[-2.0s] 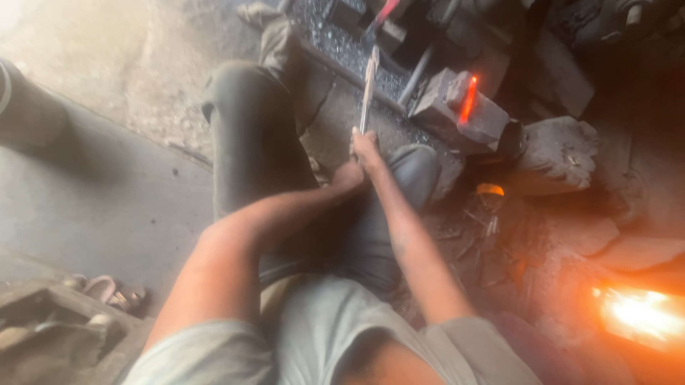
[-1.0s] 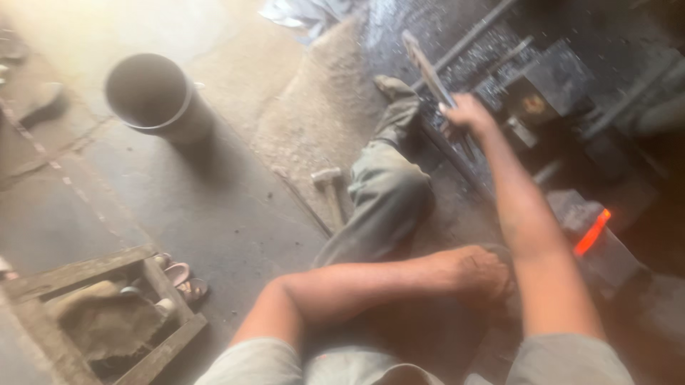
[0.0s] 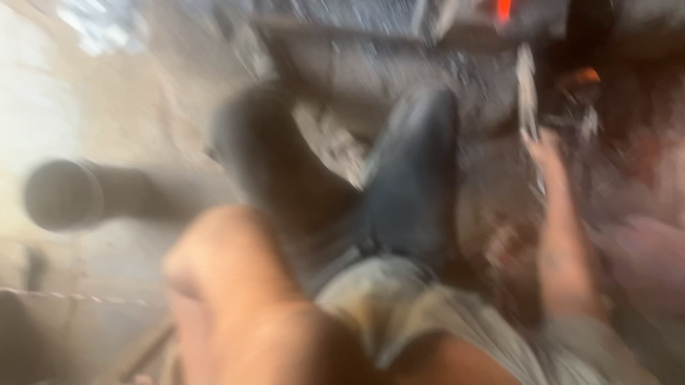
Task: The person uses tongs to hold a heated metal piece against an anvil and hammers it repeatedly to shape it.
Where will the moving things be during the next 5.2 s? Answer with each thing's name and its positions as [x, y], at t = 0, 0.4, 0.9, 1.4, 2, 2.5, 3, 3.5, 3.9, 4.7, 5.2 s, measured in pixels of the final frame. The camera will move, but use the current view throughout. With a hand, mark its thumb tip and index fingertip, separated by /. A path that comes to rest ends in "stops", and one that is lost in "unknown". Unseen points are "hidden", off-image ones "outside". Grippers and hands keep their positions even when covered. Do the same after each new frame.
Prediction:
long metal tongs: [529, 109] [476, 97] [464, 99] [405, 6] outside outside outside outside outside outside outside
curved sickle blank with hot tang: [503, 13] [503, 13] [503, 13] outside outside outside outside outside outside outside outside
left hand: [186, 255]/[180, 241] [193, 231]/[184, 223] [245, 207]/[233, 200] [384, 56]/[392, 81] [349, 45]/[356, 63] [343, 28]/[353, 45] [334, 33]/[352, 57] [333, 29]/[334, 48] [332, 51]/[332, 65] [337, 67]/[333, 71] [331, 70]/[331, 78]
right hand: [505, 131]/[508, 130] [474, 121]/[473, 123] [445, 116]/[442, 132] [387, 29]/[390, 45] [324, 5]/[333, 20] outside/[325, 11] [321, 8]/[327, 21] outside/[319, 0] outside/[324, 19] [327, 19]/[327, 36] [331, 24]/[326, 40]

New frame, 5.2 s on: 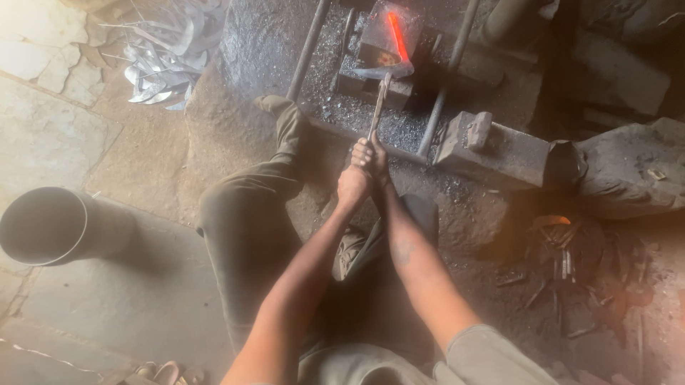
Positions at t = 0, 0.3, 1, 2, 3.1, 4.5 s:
long metal tongs: [377, 115] [375, 117] [382, 136] [377, 111] [383, 123] [377, 117]
left hand: [364, 169]/[363, 175] [363, 170]/[361, 176] [377, 184]/[374, 205] [365, 162]/[362, 173] [370, 173]/[368, 183] [363, 168]/[356, 173]
right hand: [375, 134]/[367, 145] [371, 133]/[368, 145] [369, 153]/[373, 168] [374, 130]/[366, 140] [378, 140]/[372, 153] [373, 135]/[365, 145]

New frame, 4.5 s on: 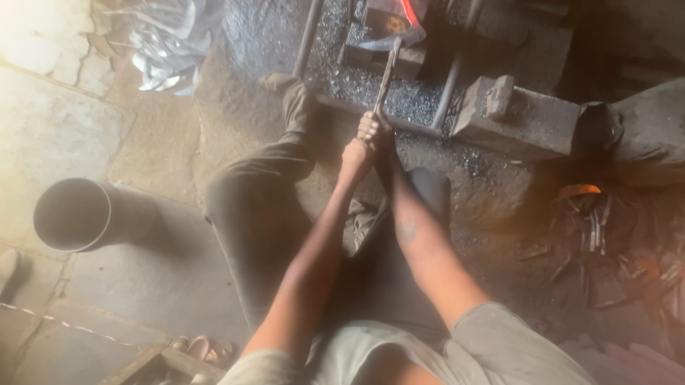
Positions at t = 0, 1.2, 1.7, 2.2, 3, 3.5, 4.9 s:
curved sickle blank with hot tang: [414, 24] [415, 29] [398, 18] [405, 16] [408, 15] [415, 21] [406, 7]
left hand: [371, 141]/[364, 147] [378, 144]/[378, 149] [381, 144]/[381, 164] [369, 133]/[368, 142] [379, 143]/[380, 157] [380, 141]/[377, 156] [383, 147]/[385, 170]
right hand: [381, 105]/[372, 116] [385, 102]/[380, 115] [369, 114]/[373, 128] [377, 96]/[367, 104] [374, 103]/[371, 114] [375, 104]/[373, 118] [375, 117]/[381, 130]

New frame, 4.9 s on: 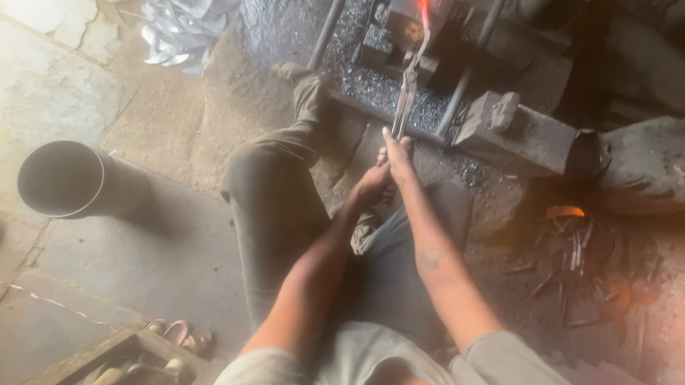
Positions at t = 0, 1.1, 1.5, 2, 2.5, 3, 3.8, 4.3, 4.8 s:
long metal tongs: [404, 107] [403, 112] [403, 97] [406, 107] [400, 100] [404, 121] [402, 111] [405, 118] [399, 103]
curved sickle blank with hot tang: [426, 28] [423, 35] [431, 41] [423, 26] [426, 42] [433, 46] [428, 53] [423, 38] [426, 53]
left hand: [389, 158]/[389, 180] [391, 157]/[388, 178] [390, 153]/[386, 156] [395, 157]/[392, 178] [390, 152]/[387, 160] [396, 163]/[394, 183] [390, 169]/[388, 177] [400, 182]/[403, 178] [390, 157]/[388, 165]
right hand: [384, 128]/[389, 141] [383, 131]/[388, 141] [396, 116]/[385, 121] [387, 133]/[392, 142] [390, 117]/[381, 125] [391, 134]/[387, 142] [396, 133]/[391, 143] [387, 139]/[393, 147] [390, 123]/[386, 133]

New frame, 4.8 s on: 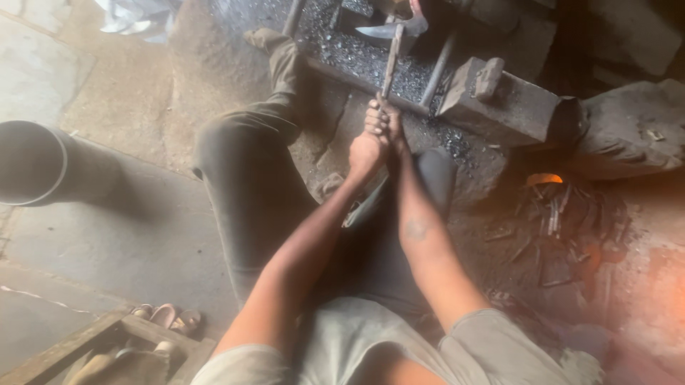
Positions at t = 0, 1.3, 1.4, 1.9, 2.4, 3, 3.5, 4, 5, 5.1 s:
long metal tongs: [389, 73] [399, 81] [401, 82] [400, 90] [395, 78] [398, 83] [398, 78] [404, 88] stops
curved sickle blank with hot tang: [417, 15] [399, 42] [394, 43] [413, 37] [424, 20] [417, 8] [430, 23] [415, 31] stops
left hand: [380, 133]/[378, 141] [388, 146]/[385, 154] [389, 142]/[389, 156] [390, 141]/[387, 164] [383, 145]/[379, 152] [390, 135]/[386, 156] [387, 141]/[383, 149] [396, 137]/[394, 157] [395, 149]/[400, 157] [393, 141]/[392, 159]
right hand: [380, 95]/[376, 106] [391, 105]/[385, 114] [393, 103]/[385, 114] [382, 116]/[388, 124] [388, 105]/[382, 113] [380, 108]/[386, 117] [391, 102]/[381, 109] [387, 108]/[391, 117] [386, 113]/[389, 121] [387, 113]/[390, 121]

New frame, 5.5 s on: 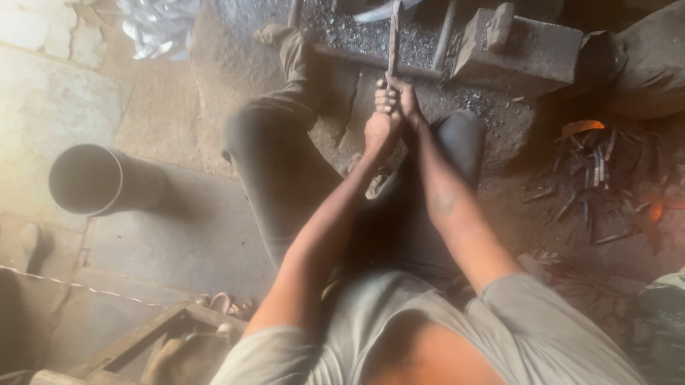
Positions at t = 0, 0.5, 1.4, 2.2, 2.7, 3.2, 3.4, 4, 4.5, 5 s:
long metal tongs: [392, 51] [399, 54] [393, 31] [390, 21] [388, 19] [392, 60] [394, 69] [349, 49] [341, 34] [488, 77]
curved sickle blank with hot tang: [390, 9] outside outside outside outside outside outside outside hidden hidden
left hand: [393, 113]/[392, 125] [402, 105]/[398, 128] [401, 100]/[398, 104] [398, 83]/[398, 91] [395, 84]/[397, 95] [403, 126]/[403, 131] [405, 138]/[402, 143] [412, 119]/[406, 131] [381, 141]/[370, 149] [363, 138]/[348, 143]
right hand: [386, 75]/[381, 86] [386, 79]/[392, 87] [379, 60]/[385, 70] [393, 55]/[394, 65] [388, 57]/[388, 69] [387, 90]/[389, 103] [388, 102]/[390, 115] [357, 95]/[371, 113] [362, 55]/[362, 57] [487, 103]/[487, 106]

